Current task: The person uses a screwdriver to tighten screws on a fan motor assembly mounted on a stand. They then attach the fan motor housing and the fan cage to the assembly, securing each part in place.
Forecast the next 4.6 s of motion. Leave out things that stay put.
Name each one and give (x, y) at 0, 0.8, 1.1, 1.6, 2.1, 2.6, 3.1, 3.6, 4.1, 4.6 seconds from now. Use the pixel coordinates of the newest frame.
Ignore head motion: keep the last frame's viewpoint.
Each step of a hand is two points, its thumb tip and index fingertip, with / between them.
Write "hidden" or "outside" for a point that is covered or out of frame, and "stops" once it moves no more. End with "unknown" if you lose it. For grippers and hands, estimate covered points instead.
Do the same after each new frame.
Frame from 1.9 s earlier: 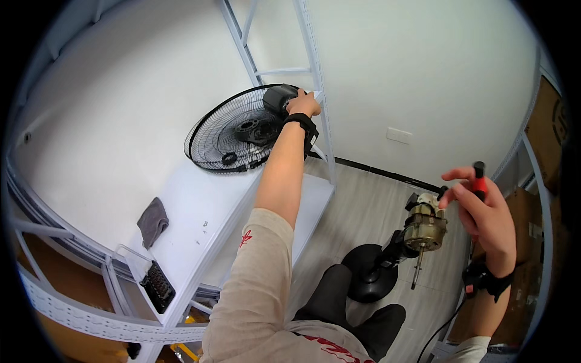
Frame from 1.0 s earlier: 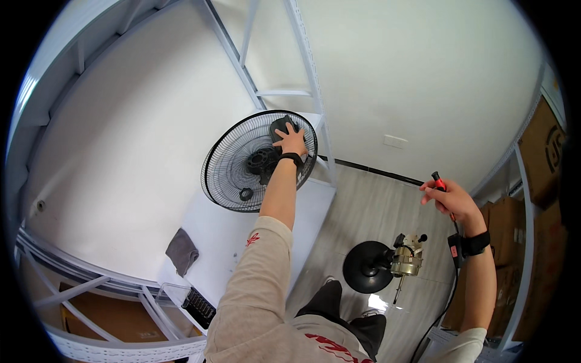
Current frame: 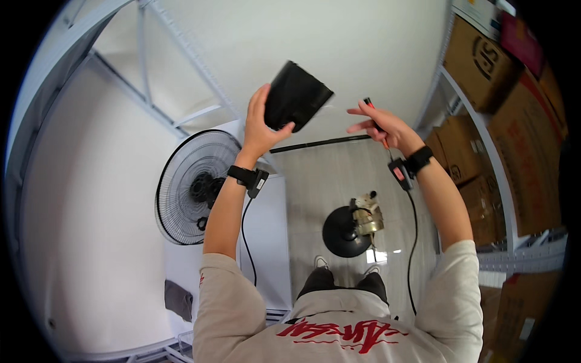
red and black screwdriver: (379, 126) (383, 171) (378, 181) (384, 187) (384, 186) (389, 193) (386, 178) (381, 175) (385, 184) (390, 191)
black plastic motor housing: (296, 97) (358, 151) (354, 162) (357, 173) (358, 171) (362, 174) (363, 180) (355, 178) (361, 172) (360, 178)
left hand: (289, 123)/(266, 87) (345, 169)/(342, 134) (340, 177)/(336, 145) (340, 184)/(337, 156) (347, 183)/(335, 155) (342, 176)/(346, 163) (344, 182)/(339, 159) (342, 182)/(332, 161) (344, 175)/(337, 155) (345, 188)/(341, 161)
right hand: (359, 105)/(351, 118) (372, 168)/(374, 158) (367, 180)/(372, 162) (373, 187)/(374, 172) (375, 184)/(375, 171) (379, 189)/(377, 179) (368, 174)/(381, 182) (369, 171)/(368, 174) (375, 178)/(369, 174) (379, 189)/(375, 170)

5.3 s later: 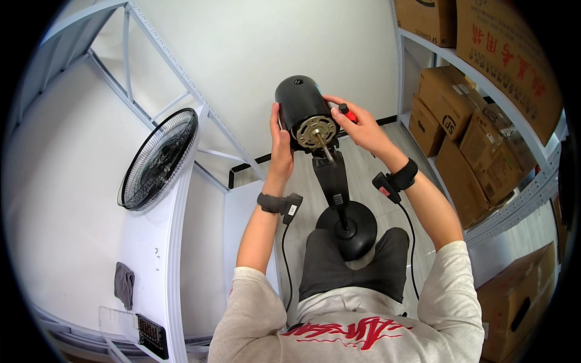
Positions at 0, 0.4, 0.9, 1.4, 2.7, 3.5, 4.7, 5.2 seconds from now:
red and black screwdriver: (352, 117) (350, 116) (353, 121) (356, 135) (344, 95) (339, 90) (357, 131) (356, 132)
black plastic motor housing: (303, 106) (298, 107) (306, 104) (309, 111) (309, 104) (314, 102) (310, 111) (309, 111)
left hand: (282, 128)/(279, 103) (301, 139)/(271, 108) (315, 142)/(280, 103) (318, 145)/(282, 109) (290, 100)/(289, 82) (297, 89)/(296, 81) (287, 101)/(285, 89) (284, 109)/(274, 96)
right hand: (333, 110)/(325, 100) (329, 108)/(321, 99) (335, 117)/(329, 101) (336, 129)/(335, 105) (322, 88)/(319, 83) (323, 85)/(321, 83) (327, 98)/(322, 97) (336, 96)/(324, 99)

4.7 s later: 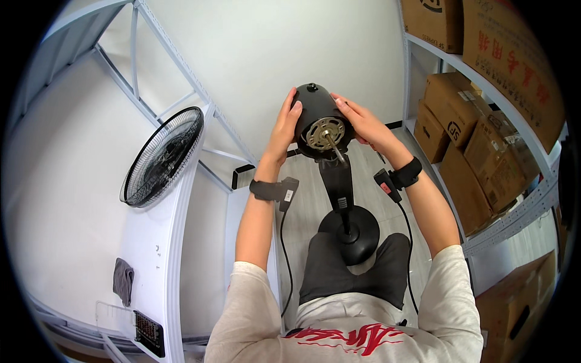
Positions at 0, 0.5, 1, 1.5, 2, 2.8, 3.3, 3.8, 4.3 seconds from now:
red and black screwdriver: (365, 134) (364, 135) (363, 128) (363, 134) (366, 135) (381, 141) (369, 141) (373, 139) (374, 136)
left hand: (296, 102)/(295, 91) (293, 110)/(283, 97) (324, 141)/(288, 107) (324, 141)/(289, 113) (326, 137)/(293, 108) (282, 151)/(258, 125) (169, 143)/(166, 145) (178, 154)/(175, 153) (183, 156)/(168, 154)
right hand: (337, 100)/(331, 99) (345, 98)/(333, 101) (340, 129)/(341, 106) (339, 133)/(345, 113) (342, 129)/(350, 107) (365, 127)/(362, 110) (353, 127)/(348, 113) (357, 129)/(351, 116) (357, 128)/(353, 117)

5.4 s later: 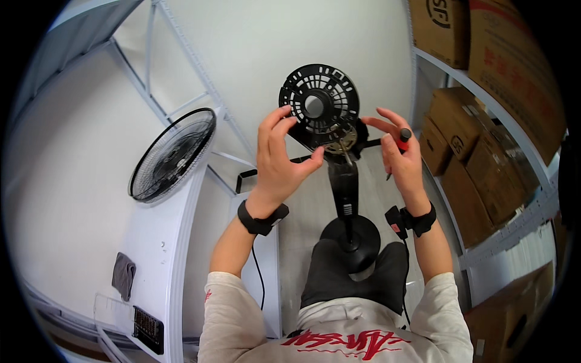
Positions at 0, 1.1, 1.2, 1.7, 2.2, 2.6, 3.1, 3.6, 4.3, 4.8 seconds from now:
red and black screwdriver: (401, 146) (404, 166) (402, 170) (389, 155) (386, 156) (387, 151) (386, 149) (379, 166) (385, 164) (385, 158)
black plastic motor housing: (331, 130) (331, 130) (331, 130) (331, 130) (331, 130) (331, 130) (332, 112) stops
round black slotted motor cover: (319, 103) (356, 154) (355, 160) (348, 144) (343, 145) (345, 143) (343, 148) (344, 144) (344, 146) (344, 141)
left hand: (315, 146)/(293, 118) (335, 188)/(325, 157) (334, 189)/(320, 156) (329, 170)/(314, 137) (326, 169)/(307, 137) (329, 167)/(310, 133) (330, 144)/(315, 114) (333, 139)/(324, 116) (335, 149)/(324, 116) (332, 147)/(320, 115)
right hand: (380, 134)/(379, 110) (384, 152)/(384, 133) (381, 156)/(380, 138) (372, 142)/(373, 126) (367, 144)/(367, 128) (369, 138)/(370, 124) (366, 139)/(364, 128) (359, 160)/(371, 136) (362, 157)/(368, 147) (364, 150)/(372, 144)

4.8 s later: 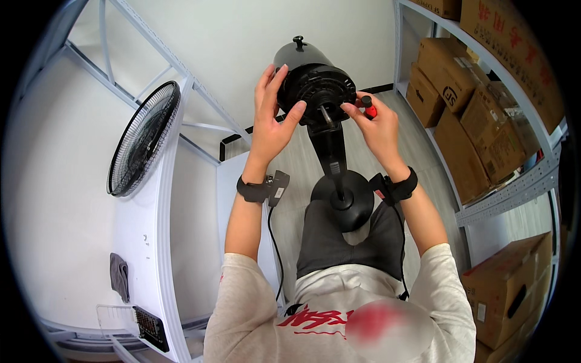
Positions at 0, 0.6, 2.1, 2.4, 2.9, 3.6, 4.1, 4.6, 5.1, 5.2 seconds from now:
red and black screwdriver: (370, 112) (369, 110) (380, 114) (383, 112) (381, 113) (371, 105) (374, 99) (372, 99) (365, 106) (362, 106)
round black slotted motor cover: (318, 95) (314, 98) (333, 90) (339, 88) (336, 85) (323, 90) (322, 102) (317, 100) (315, 103) (310, 103)
left hand: (303, 104)/(285, 68) (309, 116)/(275, 71) (323, 119)/(288, 97) (328, 123)/(310, 115) (323, 120)/(310, 114) (312, 120)/(278, 71) (305, 120)/(279, 72) (297, 99)/(277, 75) (305, 111)/(271, 75) (306, 114)/(270, 75)
right hand: (344, 104)/(354, 96) (341, 103)/(347, 103) (353, 103)/(357, 103) (358, 104)/(360, 103) (354, 107)/(355, 106) (345, 111)/(350, 74) (348, 91)/(349, 75) (344, 88)/(342, 78) (338, 109)/(338, 78) (337, 111)/(336, 78)

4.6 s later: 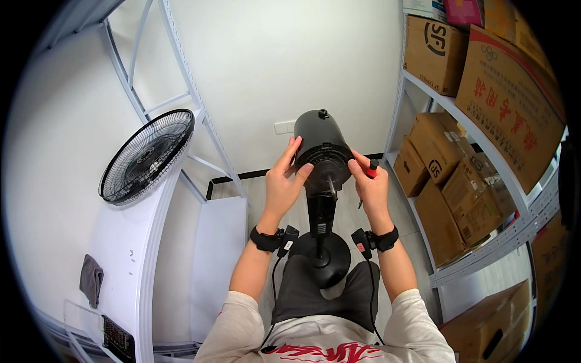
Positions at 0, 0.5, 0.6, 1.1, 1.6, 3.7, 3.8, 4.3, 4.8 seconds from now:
red and black screwdriver: (370, 173) (363, 178) (361, 178) (351, 182) (340, 194) (344, 187) (345, 185) (353, 189) (373, 181)
round black slotted motor cover: (325, 167) (323, 169) (319, 169) (308, 168) (299, 164) (303, 165) (304, 164) (314, 162) (341, 156)
left hand: (310, 164)/(295, 138) (314, 176)/(291, 137) (314, 179)/(290, 137) (305, 178)/(280, 137) (302, 186)/(289, 153) (310, 189)/(303, 163) (307, 189)/(300, 161) (308, 191)/(299, 180) (327, 188)/(312, 174)
right hand: (350, 161)/(349, 151) (341, 178)/(345, 151) (340, 179)/(344, 150) (328, 182)/(339, 152) (321, 191)/(328, 170) (323, 190)/(326, 191) (323, 190)/(326, 190) (330, 188)/(334, 188) (350, 176)/(351, 168)

